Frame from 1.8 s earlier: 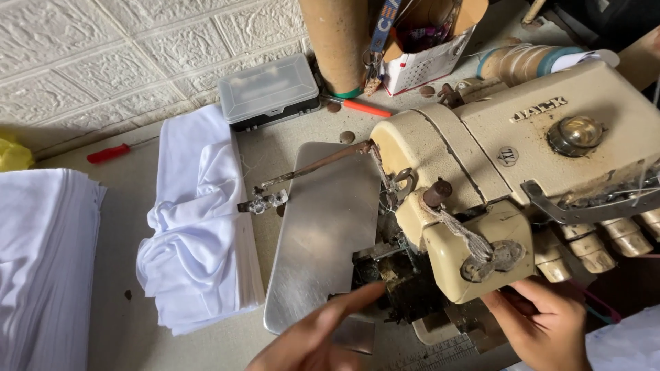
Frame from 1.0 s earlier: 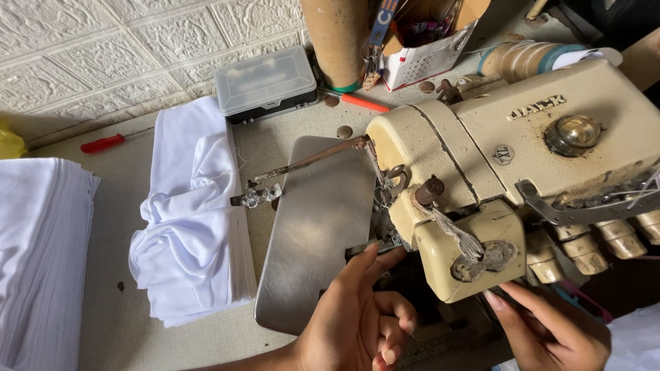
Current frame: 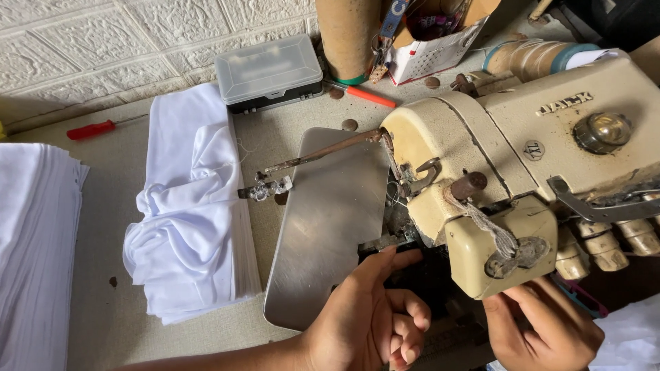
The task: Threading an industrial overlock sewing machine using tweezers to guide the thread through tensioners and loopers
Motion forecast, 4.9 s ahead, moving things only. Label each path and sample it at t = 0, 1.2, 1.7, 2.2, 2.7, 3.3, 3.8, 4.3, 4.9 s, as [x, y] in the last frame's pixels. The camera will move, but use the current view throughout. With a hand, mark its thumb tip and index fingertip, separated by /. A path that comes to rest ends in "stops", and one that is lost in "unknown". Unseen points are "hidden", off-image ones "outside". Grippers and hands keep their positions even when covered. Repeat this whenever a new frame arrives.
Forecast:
metal tweezers: hidden hidden hidden hidden hidden [548, 335] [577, 340] [571, 328] [553, 334]

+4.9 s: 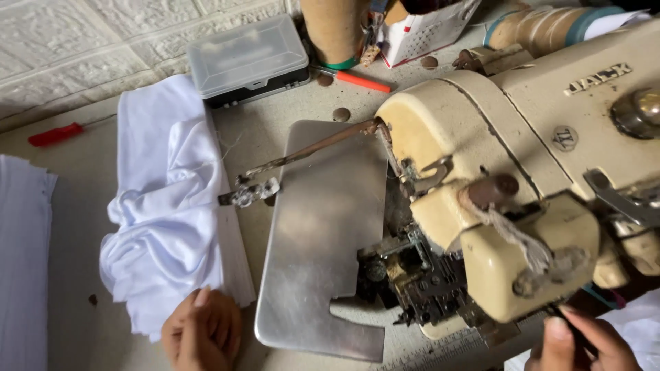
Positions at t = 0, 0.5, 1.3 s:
left hand: [207, 294]/[203, 339] [220, 299]/[206, 347] [211, 297]/[196, 341]
right hand: [560, 321]/[563, 314] [470, 362]/[434, 327] [431, 250]/[440, 261]

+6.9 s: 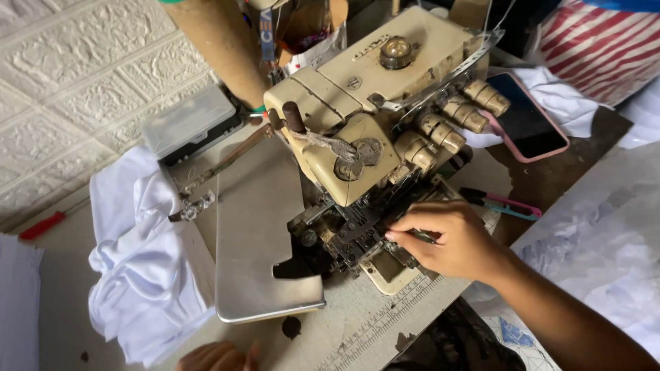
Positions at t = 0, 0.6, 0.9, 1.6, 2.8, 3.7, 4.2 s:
metal tweezers: [415, 233] [395, 215] [401, 213] hidden [437, 210] [413, 223] [401, 241]
left hand: [255, 339]/outside [242, 331]/[247, 336] [239, 326]/[247, 342] [240, 323]/[242, 351] [242, 328]/[241, 350] [241, 331]/[239, 352] [241, 333]/[236, 357]
right hand: [390, 237]/[387, 236] [403, 223]/[403, 228] [420, 215]/[411, 218] [395, 221]/[397, 230] [450, 205]/[440, 209] [413, 232]/[416, 238] [411, 252]/[413, 260]

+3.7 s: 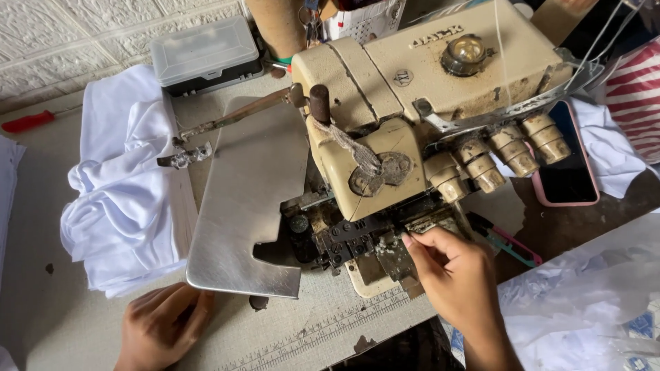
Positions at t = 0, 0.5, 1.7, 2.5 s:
metal tweezers: [409, 236] [392, 251] [395, 266] [382, 267]
left hand: [208, 291]/[202, 309] [209, 293]/[198, 314] [202, 297]/[182, 329] [201, 303]/[178, 337]
right hand: [407, 245]/[408, 252] [399, 265]/[398, 273] [401, 278]/[404, 277] [386, 279]/[391, 283]

